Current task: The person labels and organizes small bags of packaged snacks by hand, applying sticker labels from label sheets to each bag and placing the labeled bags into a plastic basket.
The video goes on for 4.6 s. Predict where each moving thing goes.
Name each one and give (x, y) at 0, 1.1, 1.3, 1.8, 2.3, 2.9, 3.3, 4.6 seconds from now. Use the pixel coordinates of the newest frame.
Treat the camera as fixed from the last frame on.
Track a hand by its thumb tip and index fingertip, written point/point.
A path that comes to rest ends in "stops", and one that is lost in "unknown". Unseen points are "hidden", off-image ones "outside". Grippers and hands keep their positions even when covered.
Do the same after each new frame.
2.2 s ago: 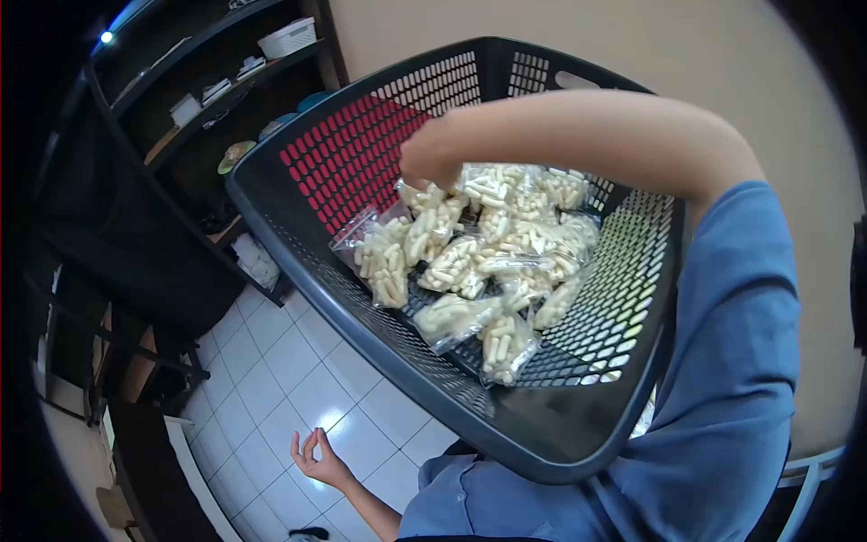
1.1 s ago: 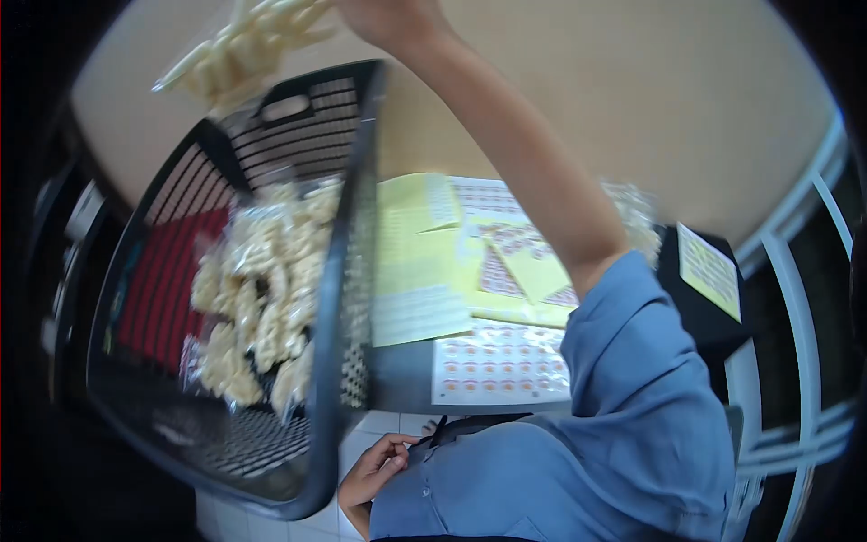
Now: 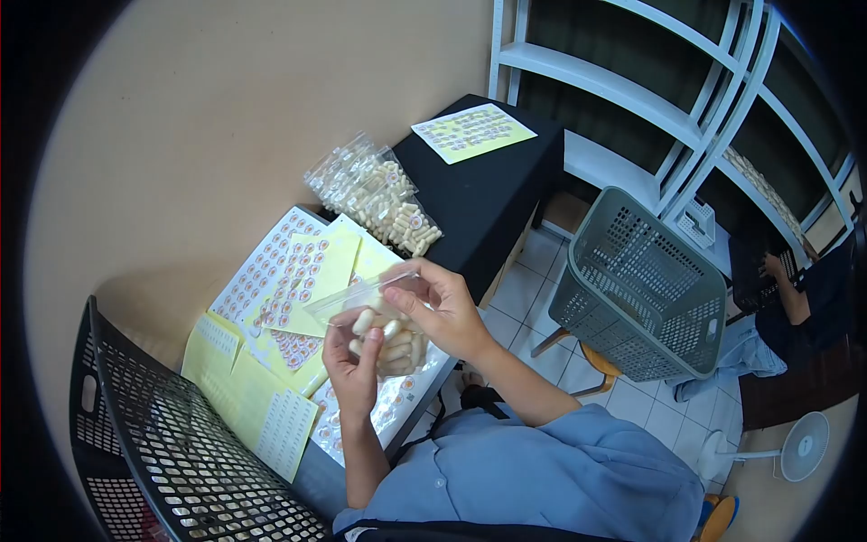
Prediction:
clear zip bag of white snacks: (383, 333) (373, 289) (379, 277) (380, 248) (368, 229) (337, 259) (313, 305) (286, 338)
left hand: (377, 330)/(365, 315) (366, 268)/(335, 249) (372, 255)/(338, 235) (372, 231)/(337, 216) (356, 219)/(315, 215) (327, 252)/(286, 254) (299, 298)/(254, 307) (273, 349)/(230, 357)
right hand: (389, 293)/(385, 280) (377, 259)/(373, 253) (382, 249)/(379, 243) (378, 226)/(378, 222) (367, 205)/(364, 204) (335, 228)/(333, 227) (303, 274)/(301, 273) (291, 312)/(272, 293)

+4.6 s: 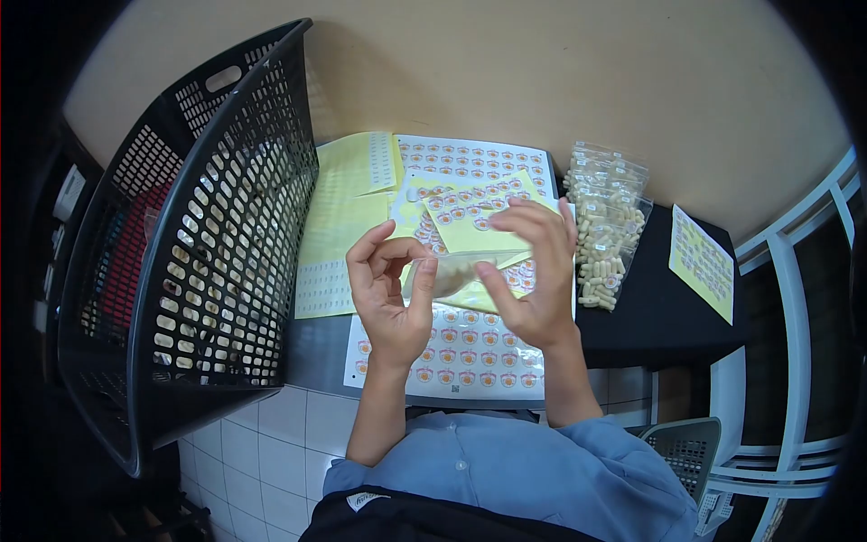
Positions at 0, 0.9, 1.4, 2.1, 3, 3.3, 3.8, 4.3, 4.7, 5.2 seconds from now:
clear zip bag of white snacks: (457, 275) (450, 290) (479, 316) (428, 216) (443, 222) (445, 222) (466, 214) (473, 216) (469, 219) (470, 223)
round pink and orange logo sticker: hidden hidden hidden hidden hidden (485, 214) (491, 209) (516, 211) (498, 234) (488, 245)
left hand: (431, 263)/(387, 222) (456, 271)/(404, 217) (470, 313)/(445, 262) (419, 205)/(442, 197) (433, 206)/(457, 210) (434, 206)/(458, 211) (444, 199)/(468, 203) (483, 230)/(458, 188) (486, 251)/(460, 203) (482, 250)/(456, 205)
right hand: (488, 262)/(496, 231) (473, 269)/(474, 266) (496, 296)/(499, 296) (488, 221)/(484, 214) (486, 222)/(487, 221) (484, 211)/(484, 211) (490, 212)/(491, 216) (518, 226)/(526, 220) (497, 254)/(505, 242) (486, 279)/(490, 252)

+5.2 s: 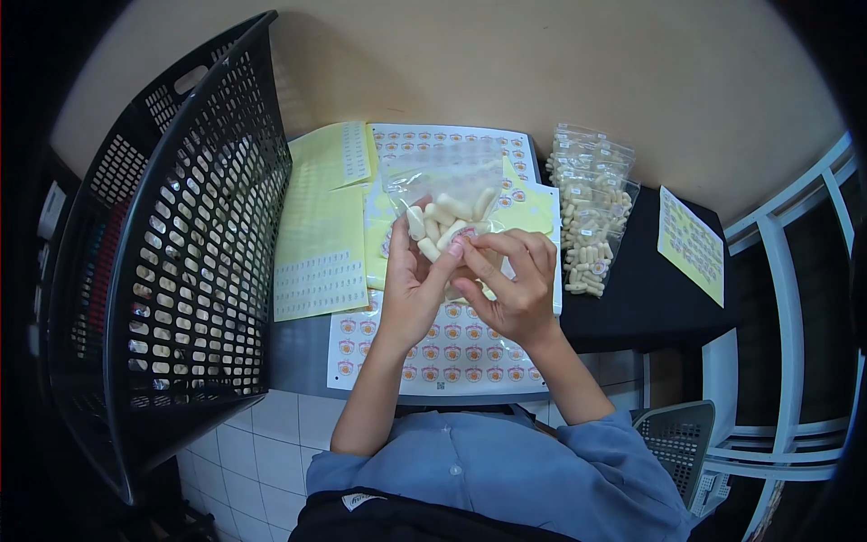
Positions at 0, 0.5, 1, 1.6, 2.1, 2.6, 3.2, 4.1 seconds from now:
clear zip bag of white snacks: (444, 217) (471, 243) (449, 244) (403, 257) (313, 343) (311, 348) (311, 341) (337, 269)
round pink and orange logo sticker: (465, 240) (486, 265) (461, 261) (418, 271) (315, 354) hidden hidden hidden
left hand: (458, 246)/(429, 197) (481, 272)/(455, 215) (448, 246)/(429, 219) (414, 265)/(386, 236) (310, 345)/(304, 319) (295, 338)/(306, 314) (298, 336)/(309, 313) (352, 282)/(308, 244)
right hand: (464, 276)/(467, 247) (487, 239)/(540, 175) (465, 269)/(506, 195) (429, 296)/(455, 220) (430, 237)/(433, 207) (350, 270)/(348, 237) (346, 269)/(346, 248) (337, 246)/(340, 243)

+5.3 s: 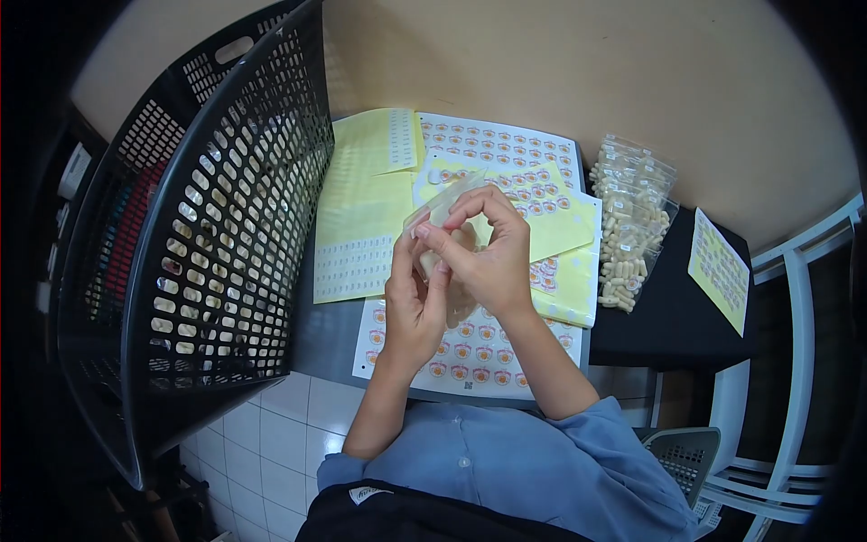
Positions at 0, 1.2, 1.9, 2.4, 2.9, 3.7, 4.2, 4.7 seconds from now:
clear zip bag of white snacks: (446, 237) (698, 265) (657, 237) (656, 241) hidden hidden hidden hidden
clear zip bag of white snacks: hidden hidden hidden hidden hidden (159, 214) (209, 190) (221, 210)
round pink and orange logo sticker: hidden (699, 278) (658, 250) (659, 254) hidden hidden hidden hidden
left hand: (438, 262)/(423, 213) (611, 273)/(587, 227) (560, 279)/(545, 248) (533, 292)/(516, 258) (400, 432)/(408, 405) (206, 488)/(191, 471) (213, 465)/(203, 453) (220, 458)/(209, 443)
right hand: (431, 231)/(449, 229) (692, 283)/(705, 274) (654, 259)/(666, 251) (658, 263)/(671, 257) (703, 179)/(696, 169) (128, 203)/(135, 197) (214, 174)/(217, 157) (216, 184)/(222, 169)

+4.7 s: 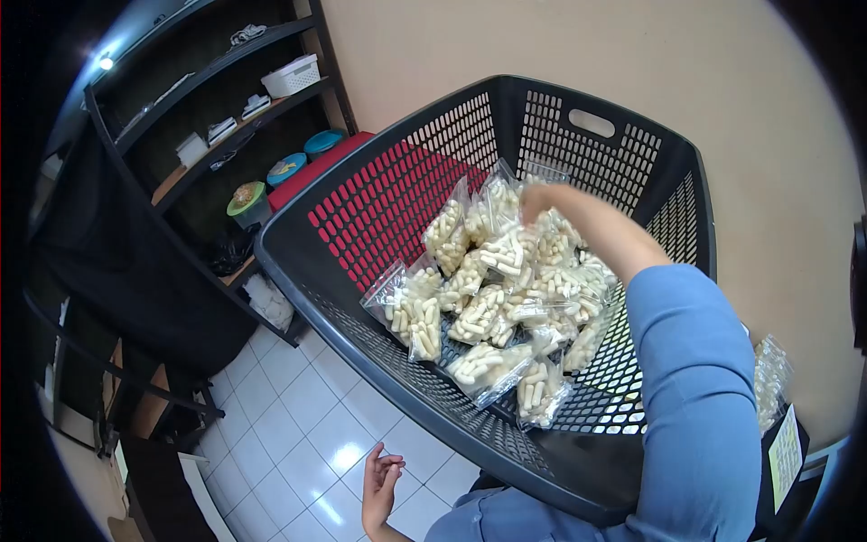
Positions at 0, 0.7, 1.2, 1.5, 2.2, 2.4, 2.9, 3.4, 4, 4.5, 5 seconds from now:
clear zip bag of white snacks: (509, 248) (788, 245) (758, 428) (755, 428) (756, 426) (757, 427) (757, 429) (757, 429) (758, 424) stops
left hand: (397, 467)/(381, 444) (587, 524)/(606, 487) (761, 421)/(763, 395) (760, 412)/(762, 385) (762, 409)/(766, 385) (762, 411)/(768, 381) (764, 414)/(769, 384) (764, 413)/(767, 390) (766, 411)/(766, 366) (768, 410)/(767, 366) (758, 398)/(759, 395)
right hand: (524, 226)/(525, 213) (824, 218)/(823, 199) (774, 412)/(784, 393) (762, 421)/(776, 396) (766, 413)/(768, 407) (768, 414)/(768, 410) (768, 416)/(768, 414) (765, 414)/(765, 413) (771, 412)/(770, 410) stops

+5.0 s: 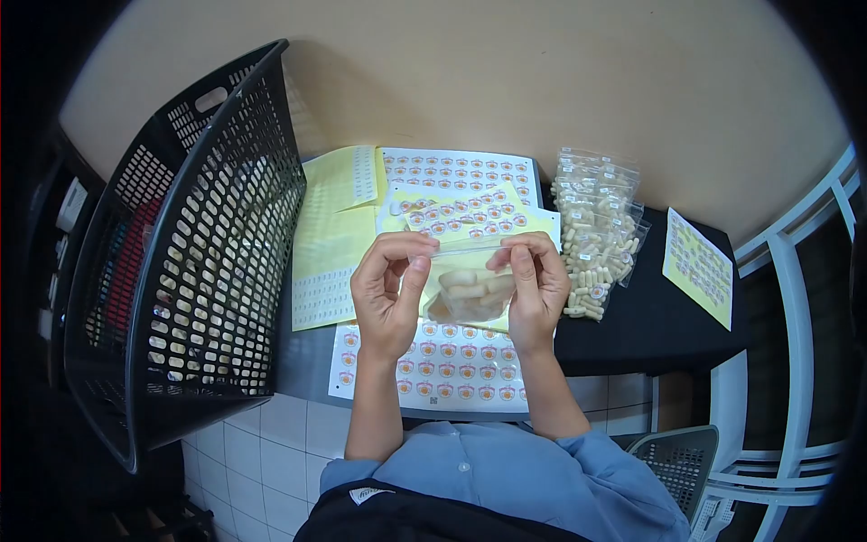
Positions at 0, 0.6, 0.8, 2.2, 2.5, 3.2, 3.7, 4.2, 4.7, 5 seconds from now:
clear zip bag of white snacks: (469, 282) (450, 293) (447, 289) (483, 283) (338, 257) (312, 332) (309, 324) (321, 318) (355, 273) (385, 267)
left hand: (426, 257)/(428, 252) (438, 268)/(436, 259) (445, 273)/(440, 260) (482, 310)/(479, 260) (344, 284)/(334, 259) (287, 329)/(305, 307) (287, 325)/(305, 304) (303, 325)/(311, 310) (364, 292)/(342, 262) (381, 278)/(373, 253)
right hand: (519, 249)/(506, 248) (467, 265)/(471, 263) (464, 267)/(468, 266) (525, 232)/(528, 244) (582, 238)/(576, 221) (353, 277)/(351, 250) (354, 282)/(353, 258) (358, 270)/(359, 267) (349, 269)/(352, 266) (373, 264)/(379, 262)

